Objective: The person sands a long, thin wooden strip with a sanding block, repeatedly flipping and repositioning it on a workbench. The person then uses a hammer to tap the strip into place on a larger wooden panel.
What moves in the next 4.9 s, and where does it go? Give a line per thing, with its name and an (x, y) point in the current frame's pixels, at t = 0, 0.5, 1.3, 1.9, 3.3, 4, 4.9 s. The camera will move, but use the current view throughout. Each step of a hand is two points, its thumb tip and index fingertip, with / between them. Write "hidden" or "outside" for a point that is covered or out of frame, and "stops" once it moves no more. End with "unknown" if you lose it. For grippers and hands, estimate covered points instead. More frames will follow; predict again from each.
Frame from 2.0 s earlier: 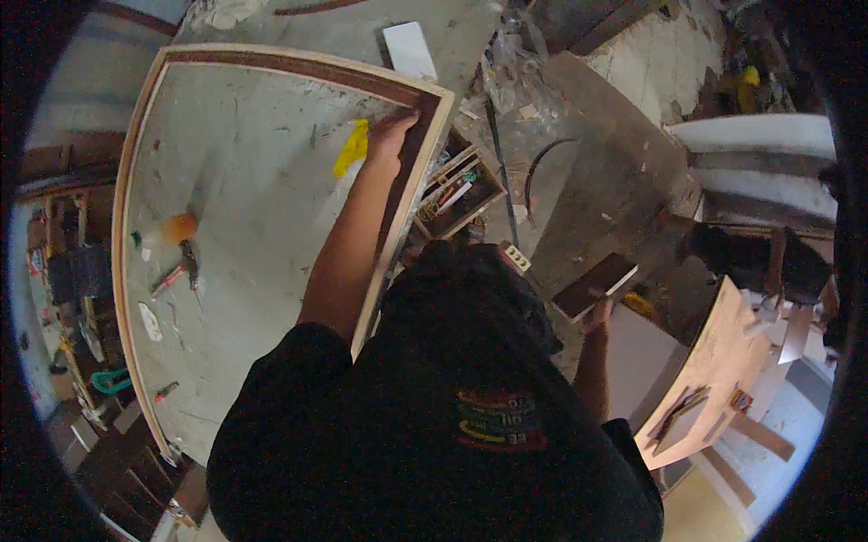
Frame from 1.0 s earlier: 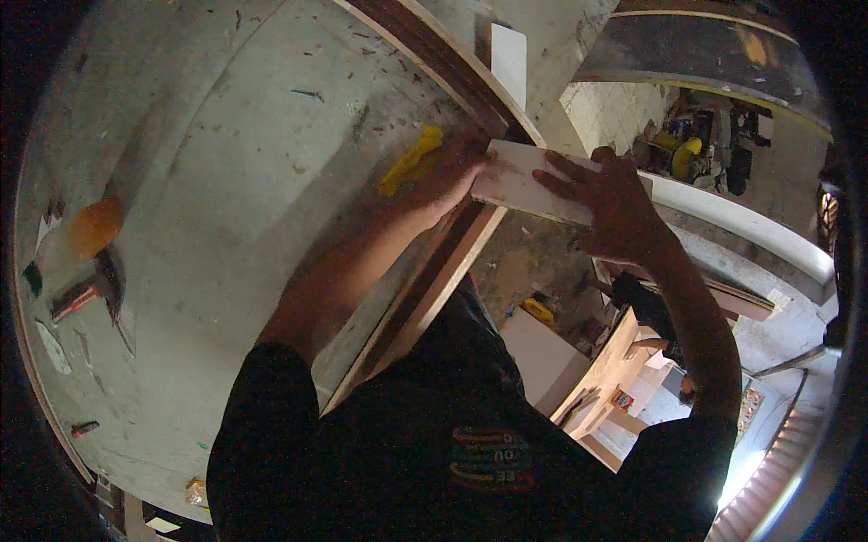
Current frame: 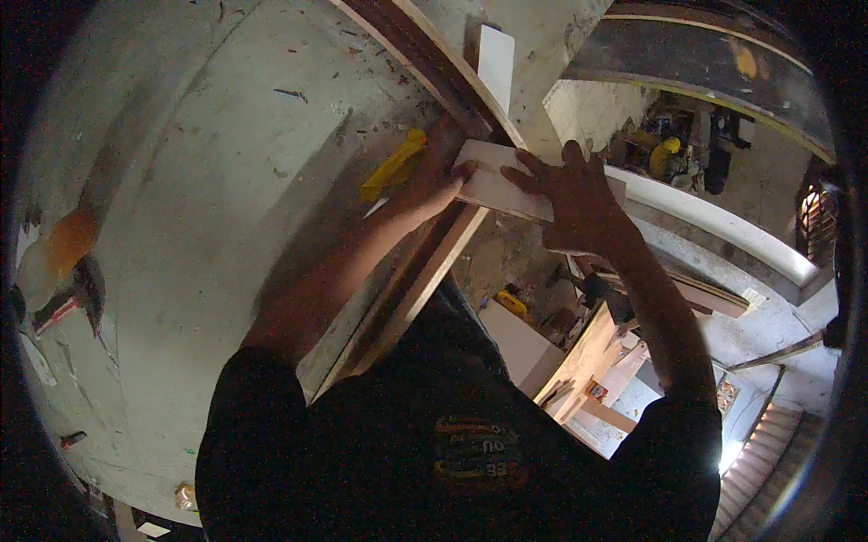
wooden sanding block with white face: (532, 186) (547, 256) (459, 282) (433, 289) (445, 271) (484, 171) (380, 262)
left hand: (473, 161)/(465, 122) (459, 152)/(459, 140) (434, 123)/(427, 110) (409, 102)/(408, 105) (391, 284)/(361, 248) (329, 382)/(300, 378) (330, 373)/(286, 385)
right hand: (544, 238)/(510, 171) (558, 310)/(564, 254) (419, 324)/(426, 314) (424, 300)/(425, 293) (439, 295)/(443, 281) (525, 209)/(506, 181) (425, 240)/(375, 257)

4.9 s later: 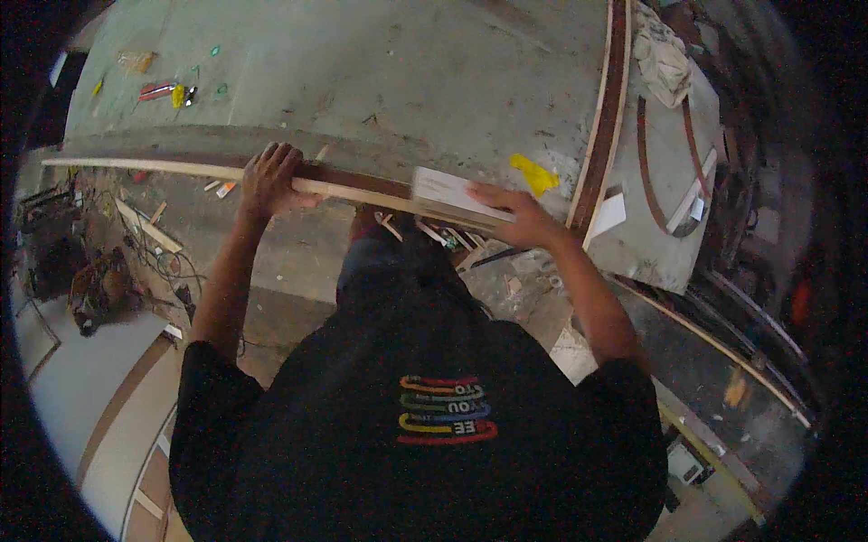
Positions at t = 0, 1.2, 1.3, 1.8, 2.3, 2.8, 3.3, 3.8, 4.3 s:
wooden sanding block with white face: (462, 199) (172, 144) (177, 146) (294, 156) (98, 149) (129, 149) (108, 143) (60, 142) (81, 146)
left hand: (317, 200)/(298, 157) (225, 194)/(208, 177) (211, 196)/(202, 179) (105, 151)/(106, 154) (106, 179)/(119, 161) (77, 159)/(78, 165) (73, 160)/(79, 152) (77, 150)/(85, 150) (64, 160)/(59, 159)
right hand: (491, 228)/(470, 190) (202, 152)/(173, 135) (215, 154)/(184, 134) (318, 186)/(295, 144) (113, 164)/(100, 139) (145, 161)/(132, 141) (113, 156)/(113, 135) (63, 145)/(63, 137) (85, 161)/(83, 143)

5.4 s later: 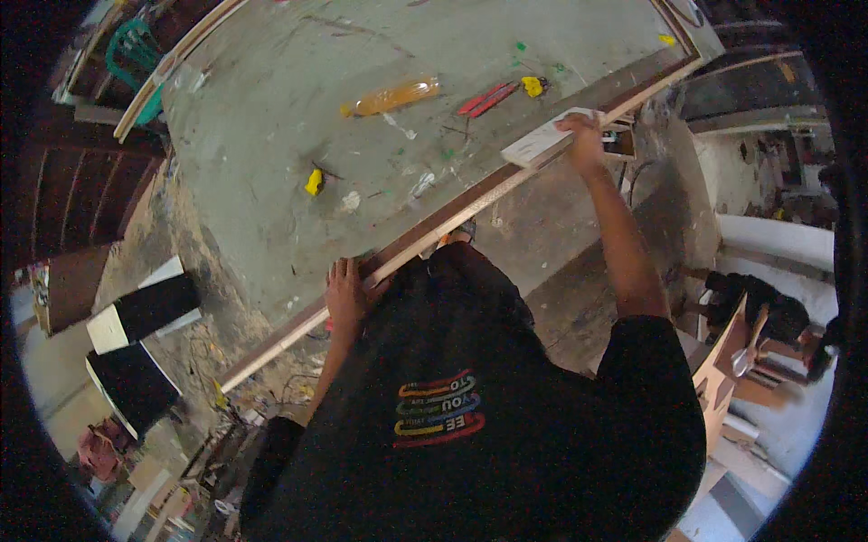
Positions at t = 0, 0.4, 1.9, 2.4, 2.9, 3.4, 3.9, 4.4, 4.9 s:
wooden sanding block with white face: (548, 138) (440, 217) (477, 184) (560, 127) (623, 80) (653, 70) (674, 62) (652, 68) (675, 57)
left hand: (386, 282)/(362, 264) (395, 280)/(359, 264) (465, 218)/(479, 166) (569, 133)/(567, 107) (640, 97)/(633, 67) (660, 88)/(660, 57) (682, 75)/(674, 54) (660, 77)/(649, 64) (678, 65)/(671, 51)
right hand: (560, 138)/(554, 126) (458, 218)/(450, 208) (589, 127)/(603, 128) (591, 135)/(590, 123) (586, 135)/(577, 127) (596, 145)/(587, 147) (646, 192)/(642, 193) (647, 191)/(643, 193) (626, 172)/(624, 166)

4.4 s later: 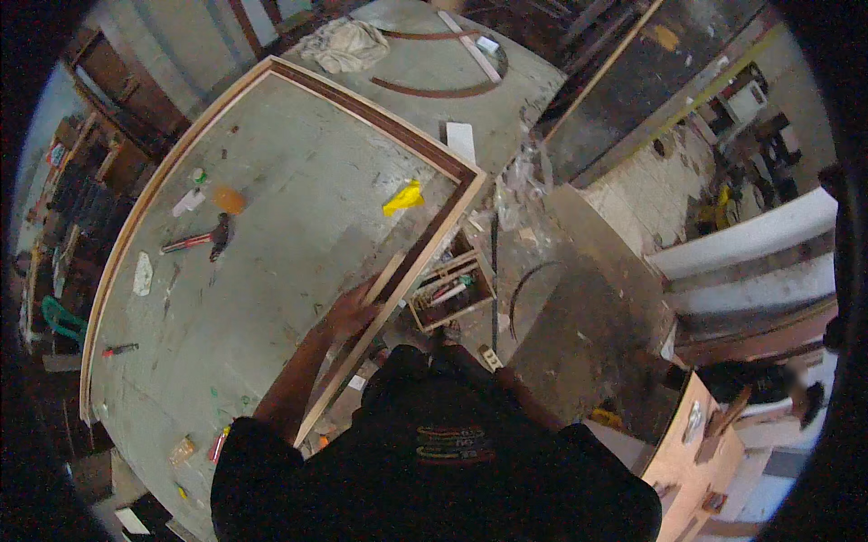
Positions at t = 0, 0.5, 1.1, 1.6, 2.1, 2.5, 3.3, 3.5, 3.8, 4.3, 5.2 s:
wooden sanding block with white face: (376, 289) (439, 207) (376, 290) (437, 216) (344, 334) (422, 224) (324, 375) (353, 340) (402, 257) (438, 215) (335, 350)
left hand: (384, 305)/(378, 275) (442, 221)/(432, 199) (383, 307)/(376, 276) (434, 228)/(426, 205) (349, 355)/(342, 323) (422, 241)/(418, 214) (340, 378)/(333, 355) (373, 351)/(364, 328) (413, 261)/(406, 238) (447, 220)/(442, 211) (324, 402)/(285, 404)
right hand: (495, 362)/(494, 362) (469, 344)/(467, 335) (473, 352)/(475, 348) (475, 359)/(476, 352) (458, 338)/(459, 336) (484, 362)/(485, 358) (459, 331)/(458, 330) (436, 321)/(435, 320) (493, 322)/(487, 325) (519, 267)/(525, 237) (346, 347)/(332, 334)

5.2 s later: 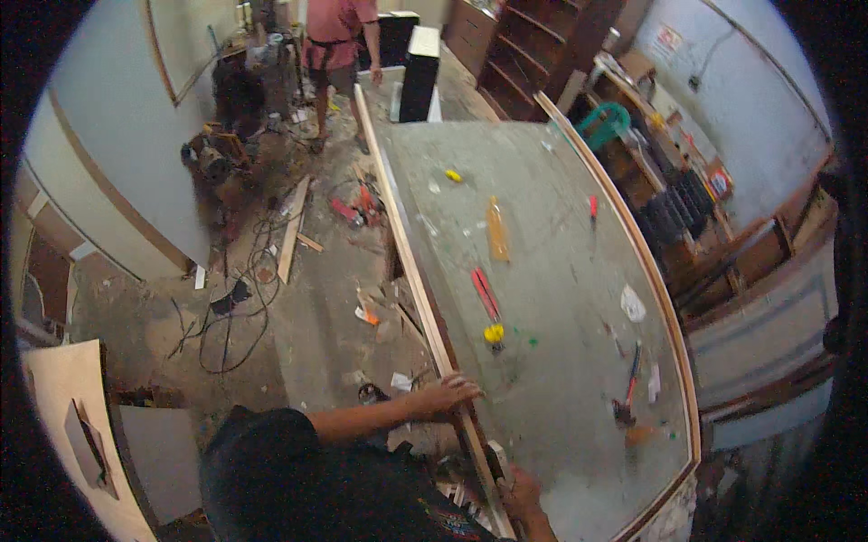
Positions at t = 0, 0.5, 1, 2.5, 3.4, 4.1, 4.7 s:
wooden sanding block with white face: (498, 467) (468, 360) (428, 292) (381, 161) (369, 113) (390, 189) (390, 174)
left hand: (452, 417)/(480, 392) (424, 338)/(414, 308) (380, 220)/(375, 221) (362, 127)/(371, 135) (355, 130)/(367, 136) (368, 102)/(369, 98) (367, 100)/(368, 95)
right hand: (498, 482)/(509, 470) (460, 368)/(465, 364) (415, 309)/(435, 280) (371, 169)/(385, 147) (359, 112)/(371, 98) (381, 199)/(392, 181) (385, 182)/(394, 168)

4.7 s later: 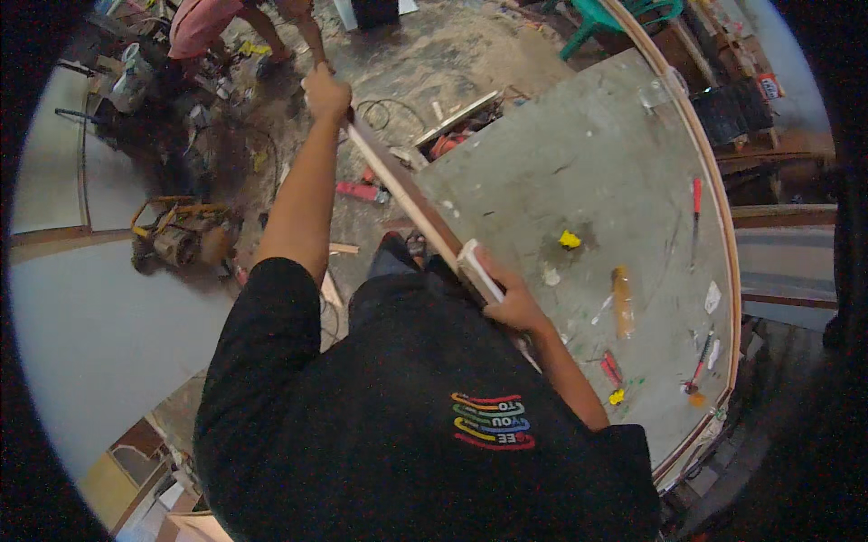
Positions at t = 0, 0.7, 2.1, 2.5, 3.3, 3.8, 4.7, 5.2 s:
wooden sanding block with white face: (481, 276) (464, 250) (441, 224) (454, 237) (428, 209) (473, 262) (418, 197) (480, 283)
left hand: (333, 82)/(329, 71) (340, 83)/(335, 74) (337, 84)/(339, 69) (336, 86)/(339, 72) (338, 86)/(343, 72) (334, 87)/(337, 74) (334, 89)/(339, 75) (415, 178)/(418, 172)
right hand: (487, 308)/(477, 253) (471, 286)/(461, 228) (444, 259)/(437, 200) (459, 274)/(449, 214) (429, 240)/(424, 187) (475, 298)/(467, 241) (415, 228)/(413, 180) (448, 292)/(450, 240)

